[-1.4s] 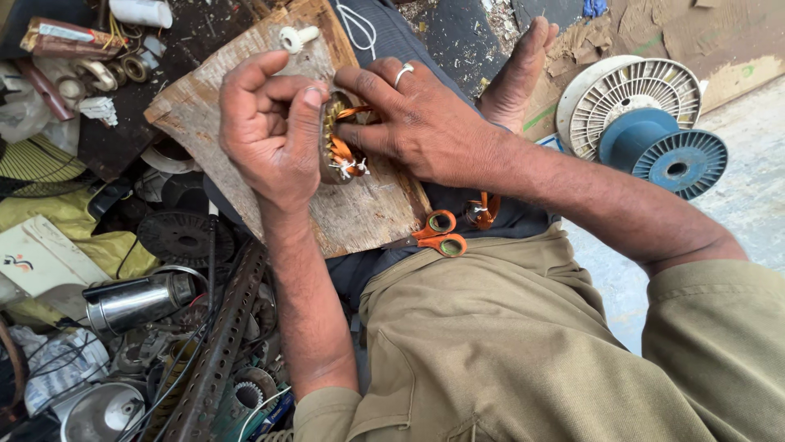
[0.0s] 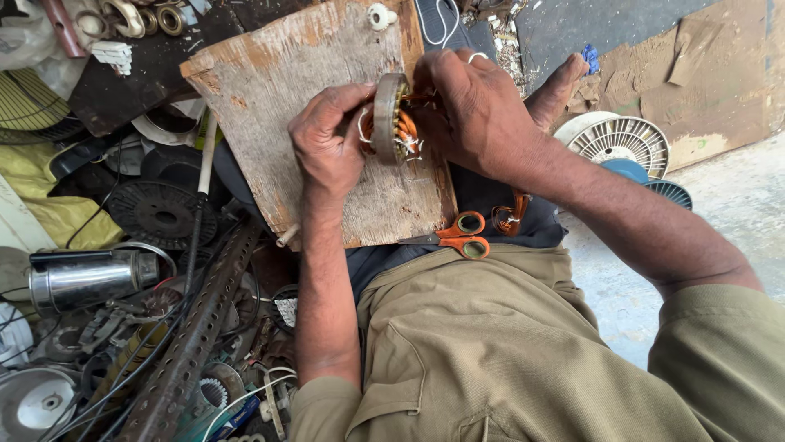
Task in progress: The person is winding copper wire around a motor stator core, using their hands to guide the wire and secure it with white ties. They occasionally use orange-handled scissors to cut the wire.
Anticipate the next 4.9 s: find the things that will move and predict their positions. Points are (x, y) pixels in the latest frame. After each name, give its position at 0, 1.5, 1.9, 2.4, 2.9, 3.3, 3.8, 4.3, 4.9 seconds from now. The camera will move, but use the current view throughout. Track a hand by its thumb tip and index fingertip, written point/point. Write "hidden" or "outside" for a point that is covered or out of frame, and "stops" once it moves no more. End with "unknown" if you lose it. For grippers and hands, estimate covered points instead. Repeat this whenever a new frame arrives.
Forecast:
motor stator with copper coils: (390, 119) (405, 144) (405, 143) (396, 154) (382, 159) (378, 150) (371, 150) (371, 153) (369, 138)
left hand: (375, 102)/(373, 92) (322, 159)/(303, 134) (366, 153)/(365, 121) (369, 145)/(374, 131) (366, 153)/(368, 154) (363, 140)/(363, 139) (366, 136)/(367, 122) (364, 132)/(363, 123) (363, 117)/(366, 119)
right hand: (418, 118)/(424, 80) (424, 136)/(421, 125) (421, 135)/(420, 119) (429, 147)/(421, 128) (426, 155)/(432, 147) (415, 148)/(417, 137) (419, 156)/(409, 130) (407, 160)/(406, 130) (403, 136)/(408, 122)

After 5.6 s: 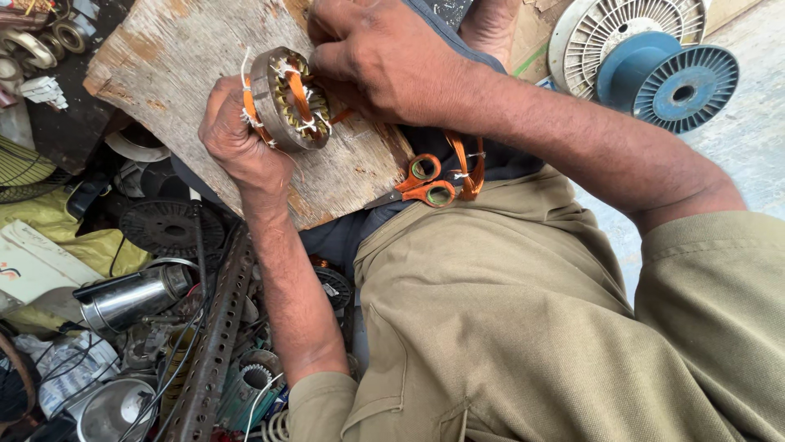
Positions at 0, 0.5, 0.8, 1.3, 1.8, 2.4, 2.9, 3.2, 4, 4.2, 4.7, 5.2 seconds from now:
motor stator with copper coils: (288, 99) (284, 105) (286, 109) (287, 107) (287, 107) (279, 98) (290, 107) (292, 102) (300, 110) (299, 108) (300, 106) (297, 88)
left hand: (286, 93)/(274, 74) (286, 94)/(270, 76) (303, 102)/(275, 78) (298, 99)/(275, 77) (291, 96)/(280, 85) (263, 87)/(270, 88) (279, 112)/(264, 88) (285, 107)/(269, 92) (272, 112)/(267, 94) (273, 108)/(266, 94) (270, 106)/(265, 92) (275, 103)/(266, 79)
right hand: (338, 93)/(337, 74) (342, 86)/(328, 65) (344, 91)/(335, 72) (339, 95)/(329, 74) (336, 97)/(317, 78) (321, 92)/(311, 70) (333, 117)/(314, 101) (328, 119)/(311, 102) outside outside outside outside

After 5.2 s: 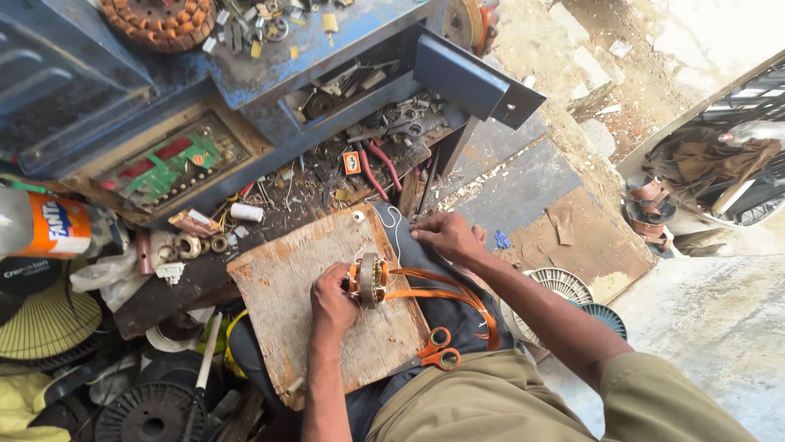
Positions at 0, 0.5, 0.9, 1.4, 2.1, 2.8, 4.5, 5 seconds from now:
small thin insulation strip: (413, 226) (416, 223) (429, 227) (412, 267) hidden hidden hidden hidden
left hand: (350, 286)/(354, 271) (360, 284)/(358, 271) (362, 287)/(360, 276) (362, 280)/(363, 275) (370, 276)/(369, 269) (365, 275)/(367, 271) stops
right hand: (418, 238)/(417, 230) (416, 237)/(415, 234) (434, 232)/(434, 231) (415, 274)/(411, 261) (407, 279)/(402, 272) (404, 280)/(401, 276) (400, 272)/(400, 268) (397, 271)/(398, 266)

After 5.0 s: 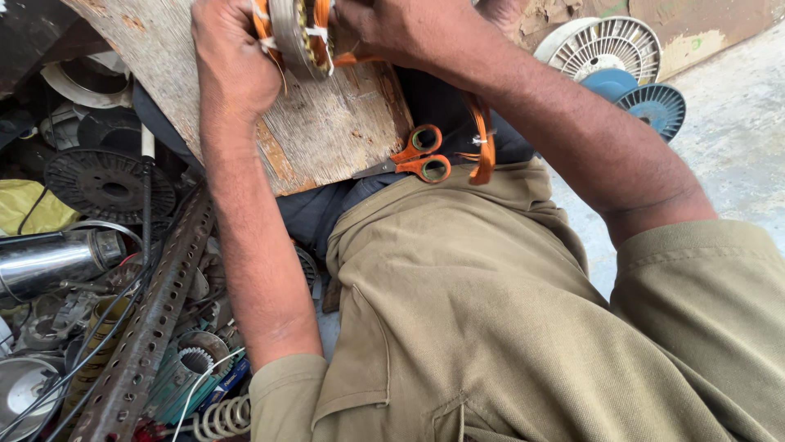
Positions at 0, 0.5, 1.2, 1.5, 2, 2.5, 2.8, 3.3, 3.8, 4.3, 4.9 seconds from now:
motor stator with copper coils: (298, 29) (297, 31) (312, 38) (311, 35) (311, 78) (314, 57) (314, 50) (320, 43) stops
left hand: (284, 17)/(294, 13) (287, 25)/(290, 6) (278, 35)/(290, 2) (313, 104)/(223, 5) (352, 121)/(294, 29) (361, 107)/(285, 16) (358, 104)/(288, 6) (361, 101)/outside (363, 100)/outside (362, 101)/(286, 3) (359, 100)/(288, 3)
right hand: (352, 14)/(355, 2) (344, 8)/outside (348, 10)/(362, 7) (351, 13)/outside (344, 41)/(324, 15) (369, 17)/outside (406, 40)/(363, 34) (420, 51)/(363, 53) (395, 48)/(363, 32) (394, 64)/(359, 47) (393, 75)/(362, 57)

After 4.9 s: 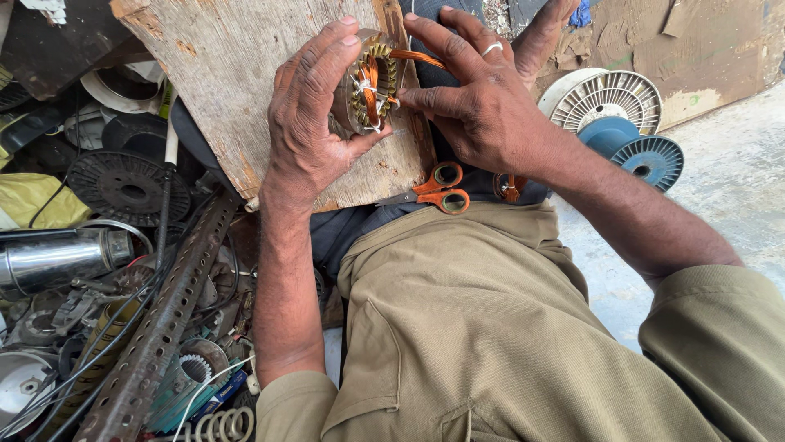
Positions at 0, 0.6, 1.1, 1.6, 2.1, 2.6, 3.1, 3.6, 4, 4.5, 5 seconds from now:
motor stator with copper coils: (365, 83) (367, 82) (369, 83) (370, 83) (368, 83) (365, 87) (363, 79) (370, 92) (380, 68) (384, 55) (381, 58)
left hand: (395, 134)/(354, 50) (397, 132)/(357, 52) (398, 133)/(357, 53) (400, 137)/(359, 52) (400, 137)/(358, 52) (398, 133)/(351, 51) (395, 139)/(353, 36) (391, 151)/(374, 36) (403, 136)/(354, 34) (399, 120)/(377, 77) (396, 120)/(374, 76)
right hand: (428, 115)/(403, 98) (429, 114)/(404, 98) (427, 115)/(404, 100) (428, 118)/(403, 101) (428, 117)/(402, 99) (430, 117)/(403, 98) (425, 116)/(404, 98) (430, 88)/(433, 72) (421, 73)/(429, 59) (419, 83)/(419, 63) (426, 74)/(433, 61)

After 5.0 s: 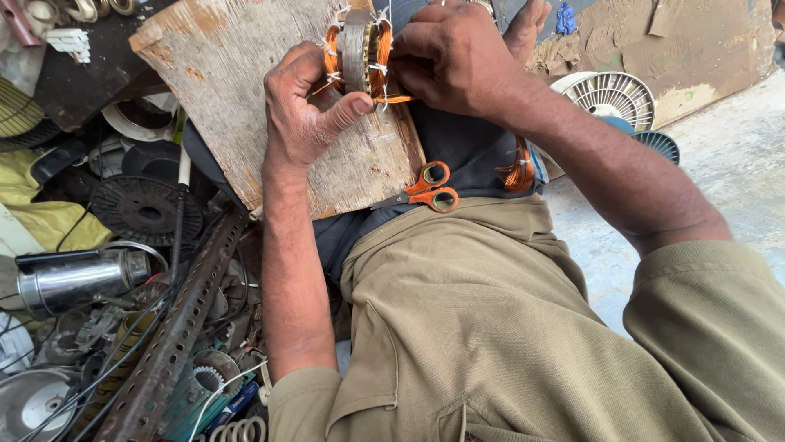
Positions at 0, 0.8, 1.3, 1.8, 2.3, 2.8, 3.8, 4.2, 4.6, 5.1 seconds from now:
motor stator with copper coils: (358, 58) (362, 69) (361, 68) (352, 64) (359, 87) (354, 75) (364, 94) (370, 98) (366, 99) (360, 93)
small thin insulation strip: hidden (395, 4) outside hidden hidden hidden hidden hidden hidden hidden
left hand: (372, 109)/(355, 75) (378, 124)/(352, 86) (375, 125)/(351, 84) (366, 117)/(351, 74) (323, 65)/(338, 79) (341, 84)/(332, 77) (368, 90)/(343, 85) (329, 92)/(339, 82) (355, 94)/(333, 68) (349, 87)/(341, 65)
right hand: (403, 71)/(408, 59) (409, 21)/(417, 15) outside (409, 28)/(402, 28) (393, 80)/(405, 67) (393, 64)/(400, 59) (386, 87)/(394, 70) (390, 86)/(393, 67) (388, 77)/(384, 55) (382, 82)/(363, 29)

